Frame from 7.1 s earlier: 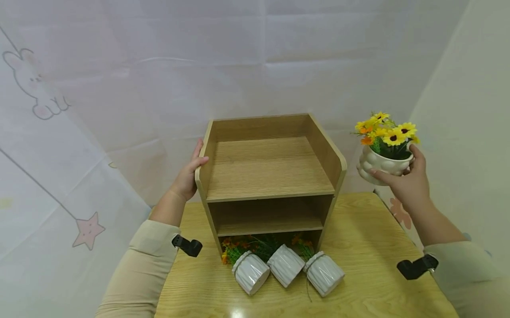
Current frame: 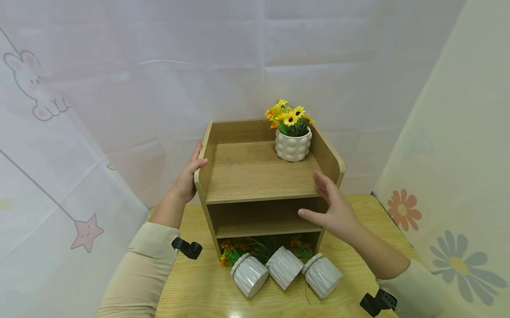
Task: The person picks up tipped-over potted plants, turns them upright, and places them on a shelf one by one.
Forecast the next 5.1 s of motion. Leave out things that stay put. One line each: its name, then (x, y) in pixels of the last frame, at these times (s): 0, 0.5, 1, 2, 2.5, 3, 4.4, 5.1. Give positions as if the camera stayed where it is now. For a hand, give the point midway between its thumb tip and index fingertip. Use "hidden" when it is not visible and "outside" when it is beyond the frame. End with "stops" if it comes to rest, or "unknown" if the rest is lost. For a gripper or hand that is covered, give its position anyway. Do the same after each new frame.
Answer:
white ribbed pot with orange flowers: (322, 275) (322, 275) (322, 275) (322, 275) (322, 275) (322, 276) (335, 288) (338, 290)
right hand: (313, 192) (326, 215) (330, 234) (325, 264) (323, 267) (324, 270) (341, 284) (347, 287)

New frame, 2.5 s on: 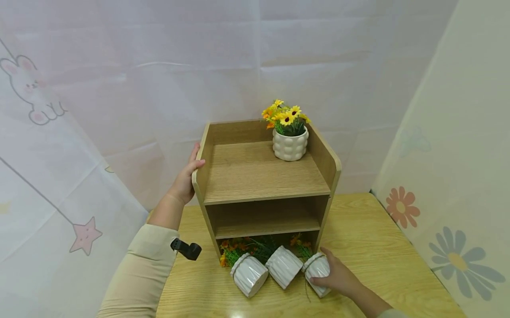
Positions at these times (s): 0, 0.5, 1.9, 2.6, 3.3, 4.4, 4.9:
white ribbed pot with orange flowers: (320, 274) (321, 275) (334, 287) (337, 288) (335, 274) stops
right hand: (322, 266) (323, 268) (341, 283) (346, 286) (345, 272) stops

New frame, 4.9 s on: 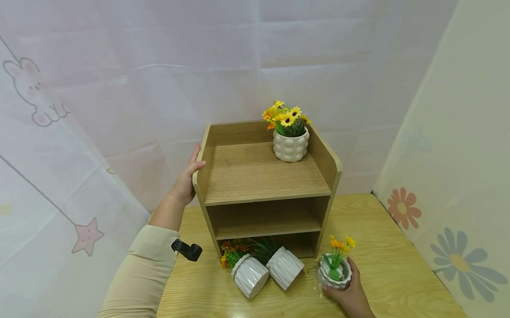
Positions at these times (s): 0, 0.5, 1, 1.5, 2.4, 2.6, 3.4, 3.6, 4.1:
white ribbed pot with orange flowers: (335, 273) (336, 273) (349, 254) (365, 219) (376, 168) (378, 153) (339, 132) (327, 135) (306, 145)
right hand: (344, 274) (343, 274) (360, 252) (377, 215) (389, 159) (390, 144) (351, 123) (339, 125) (315, 136)

